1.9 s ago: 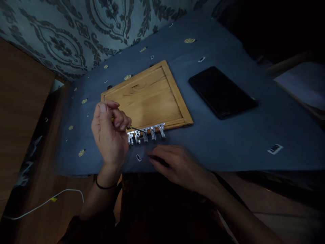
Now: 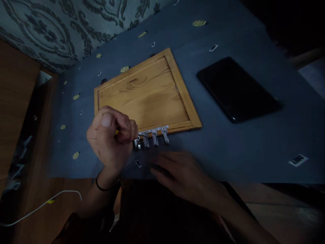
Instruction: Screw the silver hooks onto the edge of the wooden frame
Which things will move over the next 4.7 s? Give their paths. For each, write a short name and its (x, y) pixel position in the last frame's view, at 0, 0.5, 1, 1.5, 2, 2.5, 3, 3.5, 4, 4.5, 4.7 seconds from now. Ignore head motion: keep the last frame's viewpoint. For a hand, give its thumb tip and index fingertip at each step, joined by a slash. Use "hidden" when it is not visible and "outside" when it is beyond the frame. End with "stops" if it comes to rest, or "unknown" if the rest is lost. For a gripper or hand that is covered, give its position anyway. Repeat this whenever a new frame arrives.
yellow and black screwdriver: (129, 133) (111, 138) (132, 141) (133, 136) (82, 162) (63, 162) (101, 144) (149, 128) (154, 128) (164, 128) (163, 126)
left hand: (122, 103)/(124, 134) (91, 94)/(105, 131) (125, 98)/(134, 137) (123, 98)/(132, 130) (49, 131)/(73, 159) (40, 137)/(61, 158) unknown
right hand: (150, 167)/(152, 170) (152, 167)/(148, 166) (152, 166)/(148, 166) (152, 167)/(148, 166) (153, 166)/(149, 164) (153, 162)/(149, 162) (152, 167)/(148, 167) (151, 175)/(147, 173) stops

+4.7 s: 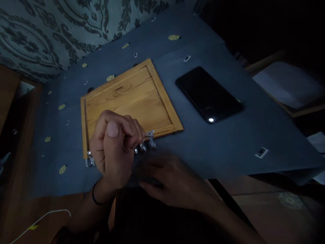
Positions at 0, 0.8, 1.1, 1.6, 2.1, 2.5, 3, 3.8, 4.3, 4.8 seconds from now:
yellow and black screwdriver: (136, 136) (128, 137) (124, 135) (131, 139) (133, 138) (135, 137) (139, 130) (123, 128) (121, 136) (102, 142)
left hand: (127, 111)/(133, 141) (119, 105)/(114, 146) (109, 99)/(112, 141) (124, 111)/(126, 144) (127, 110)/(129, 144) (122, 109)/(133, 143) (121, 107)/(130, 137) (97, 90)/(108, 131) (105, 101)/(110, 139) (71, 106)/(100, 140)

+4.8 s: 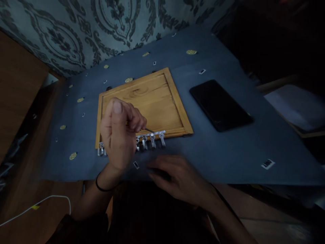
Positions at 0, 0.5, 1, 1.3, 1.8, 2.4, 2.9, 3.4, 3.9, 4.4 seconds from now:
yellow and black screwdriver: (137, 125) (139, 130) (145, 129) (147, 129) (152, 128) (94, 120) (97, 116) (114, 115) (164, 123) (169, 126)
left hand: (129, 92)/(131, 124) (137, 101)/(138, 128) (141, 104)/(144, 127) (144, 105)/(147, 128) (152, 98)/(150, 125) (80, 106)/(75, 114) (89, 105)/(83, 107) (115, 118)/(120, 90) (170, 153)/(156, 133) (168, 146)/(158, 133)
right hand: (149, 172)/(146, 169) (150, 170)/(146, 168) (150, 169)/(145, 167) (150, 170)/(144, 167) (149, 170)/(145, 169) (150, 168)/(147, 167) (206, 145)/(208, 141) (115, 127)/(116, 115) (160, 117)/(168, 114) (168, 121)/(169, 119)

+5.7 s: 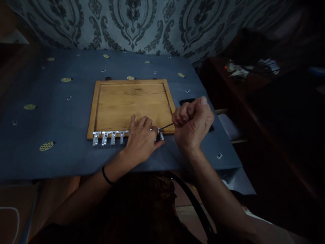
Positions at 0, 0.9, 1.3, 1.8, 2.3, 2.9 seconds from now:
yellow and black screwdriver: (178, 121) (178, 124) (185, 123) (180, 123) (179, 123) (194, 118)
right hand: (210, 91)/(192, 116) (203, 95)/(191, 120) (230, 89)/(201, 119) (210, 93)/(192, 118) (205, 99)/(190, 120) (219, 102)/(216, 111)

